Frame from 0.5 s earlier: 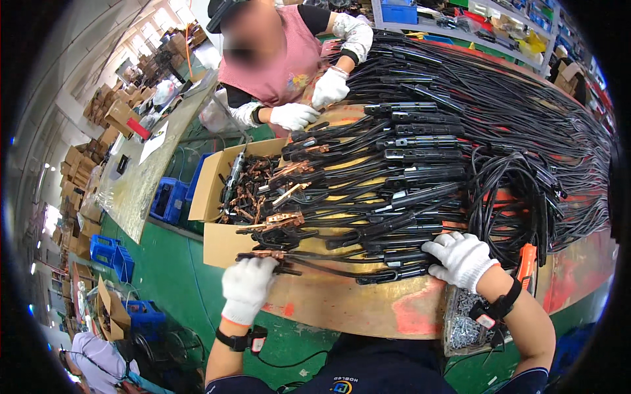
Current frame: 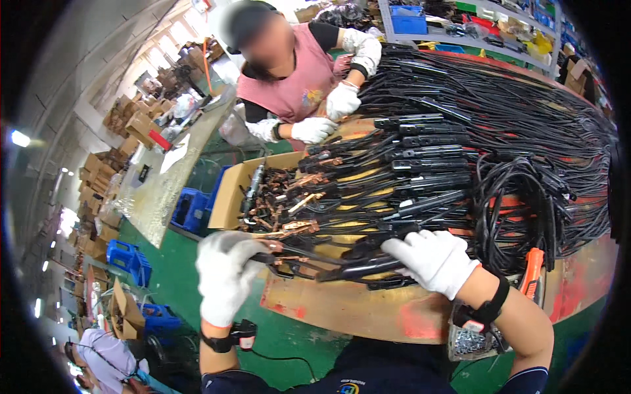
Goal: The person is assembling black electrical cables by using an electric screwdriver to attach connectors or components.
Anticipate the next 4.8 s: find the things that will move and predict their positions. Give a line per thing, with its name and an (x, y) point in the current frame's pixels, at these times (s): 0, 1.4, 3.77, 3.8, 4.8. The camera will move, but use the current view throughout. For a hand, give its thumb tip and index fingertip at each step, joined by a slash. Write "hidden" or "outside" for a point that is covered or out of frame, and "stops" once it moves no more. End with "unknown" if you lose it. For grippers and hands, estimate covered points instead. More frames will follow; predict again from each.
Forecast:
orange electric screwdriver: (532, 273) (532, 273) (561, 300) (561, 304) (553, 339)
coiled black cable with electrode holder: (496, 217) (458, 239) (475, 212) stops
black cable with copper clamp and handle: (340, 271) (376, 282) stops
left hand: (256, 261)/(258, 252) (451, 262)/(451, 253) (481, 272)/(477, 272) (486, 273)/(480, 271) (493, 283)/(481, 265)
right hand: (403, 263)/(393, 247) (490, 241)/(484, 221) (558, 300)/(566, 285) (563, 307)/(568, 286) (554, 338)/(570, 321)

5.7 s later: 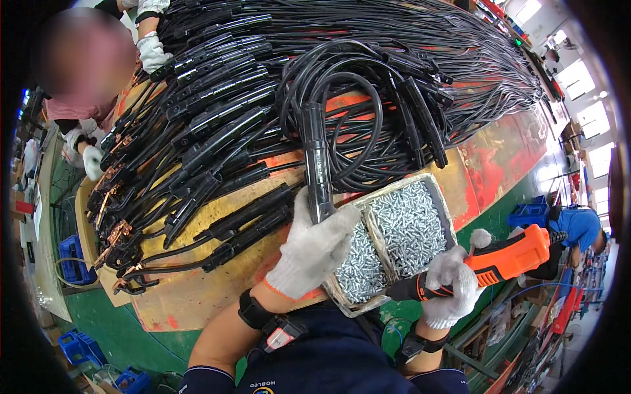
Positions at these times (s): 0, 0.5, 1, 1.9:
right hand: (459, 266)/(497, 228) (495, 267)/(507, 227) (494, 260)/(503, 226) (485, 253)/(495, 221)

